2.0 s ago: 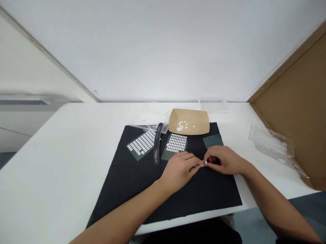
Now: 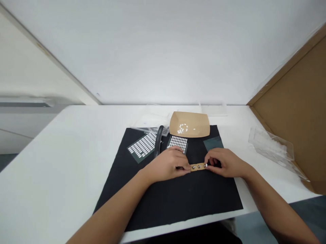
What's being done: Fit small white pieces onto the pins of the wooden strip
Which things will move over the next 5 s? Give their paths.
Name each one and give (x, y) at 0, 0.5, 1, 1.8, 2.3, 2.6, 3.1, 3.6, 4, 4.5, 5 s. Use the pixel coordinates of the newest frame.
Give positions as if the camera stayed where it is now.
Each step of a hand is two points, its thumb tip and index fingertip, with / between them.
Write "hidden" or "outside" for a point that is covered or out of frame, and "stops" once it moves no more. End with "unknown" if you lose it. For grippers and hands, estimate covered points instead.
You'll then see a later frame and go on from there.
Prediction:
left hand: (190, 171)/(189, 173) (189, 171)/(188, 166) (188, 165)/(188, 167) (191, 169)/(190, 170) (192, 171)/(192, 170) (191, 170)/(191, 168) (191, 167)/(190, 167) (193, 170)/(192, 170) (193, 168)/(189, 168) (194, 170)/(189, 169) (184, 168)/(185, 167)

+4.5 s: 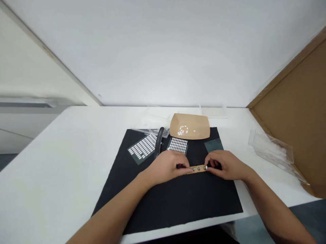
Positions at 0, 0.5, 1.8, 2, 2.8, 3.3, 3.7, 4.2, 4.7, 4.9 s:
left hand: (194, 172)/(189, 171) (184, 170)/(186, 169) (185, 178)/(186, 171) (186, 177)/(187, 174) (176, 170)/(175, 157) (175, 159)/(175, 154) (178, 159)/(177, 157) (179, 156)/(177, 157) stops

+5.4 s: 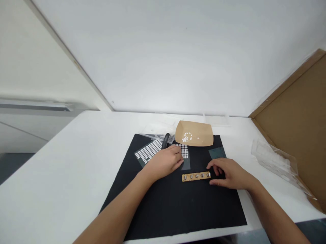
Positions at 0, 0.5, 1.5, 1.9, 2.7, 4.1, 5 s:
small white piece: hidden hidden (192, 154) (195, 158) (199, 165) (187, 177) (188, 177)
left hand: (183, 160)/(180, 162) (184, 158)/(181, 159) (190, 153)/(189, 157) (195, 158)/(193, 164) (200, 163)/(198, 171) (190, 180)/(188, 180) (188, 181)/(188, 180)
right hand: (211, 185)/(209, 170) (209, 180)/(209, 173) (214, 162)/(211, 155) (197, 164)/(196, 160) (202, 165)/(202, 169) (191, 179)/(192, 181) (190, 177)/(194, 181)

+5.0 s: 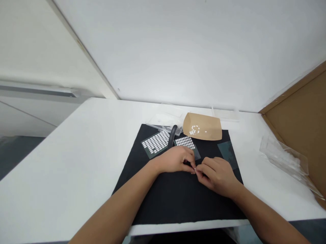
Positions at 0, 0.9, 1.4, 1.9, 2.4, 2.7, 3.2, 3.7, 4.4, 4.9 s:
left hand: (196, 173)/(195, 172) (197, 172)/(195, 173) (197, 172)/(195, 172) (198, 178)/(200, 174) (199, 174)/(199, 175) (199, 174)/(199, 174) (201, 177)/(200, 172) stops
right hand: (199, 169)/(202, 174) (197, 170)/(201, 173) (197, 172)/(202, 177) (210, 162)/(208, 161) (214, 158)/(211, 156) (212, 164)/(207, 167) (210, 172)/(206, 176) (207, 175)/(208, 179) (211, 173)/(212, 178) (214, 166)/(212, 172)

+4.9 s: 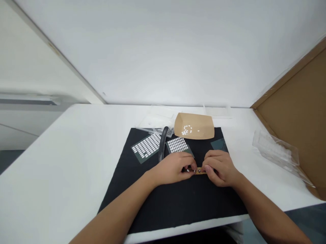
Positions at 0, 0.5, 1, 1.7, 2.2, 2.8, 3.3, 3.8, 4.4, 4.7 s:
left hand: (192, 172)/(195, 173) (197, 173)/(195, 170) (201, 170)/(197, 170) (201, 172)/(200, 174) (201, 172)/(199, 174) (202, 171)/(200, 174) (201, 172)/(202, 172) (199, 172)/(197, 171) stops
right hand: (206, 166)/(205, 172) (202, 166)/(202, 170) (203, 164)/(203, 168) (207, 165)/(208, 170) (205, 163)/(206, 167) (206, 170)/(203, 170) (211, 173)/(205, 168) (205, 175)/(202, 173) (202, 173)/(200, 174) (201, 173)/(201, 173)

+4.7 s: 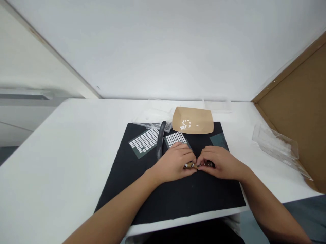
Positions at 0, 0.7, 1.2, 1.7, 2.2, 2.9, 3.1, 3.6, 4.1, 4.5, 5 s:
right hand: (200, 168)/(199, 167) (202, 167)/(200, 166) (199, 166)/(200, 166) (201, 167)/(200, 167) (204, 167)/(204, 163) (206, 166)/(204, 164) (199, 169)/(201, 161) (200, 165)/(200, 164) stops

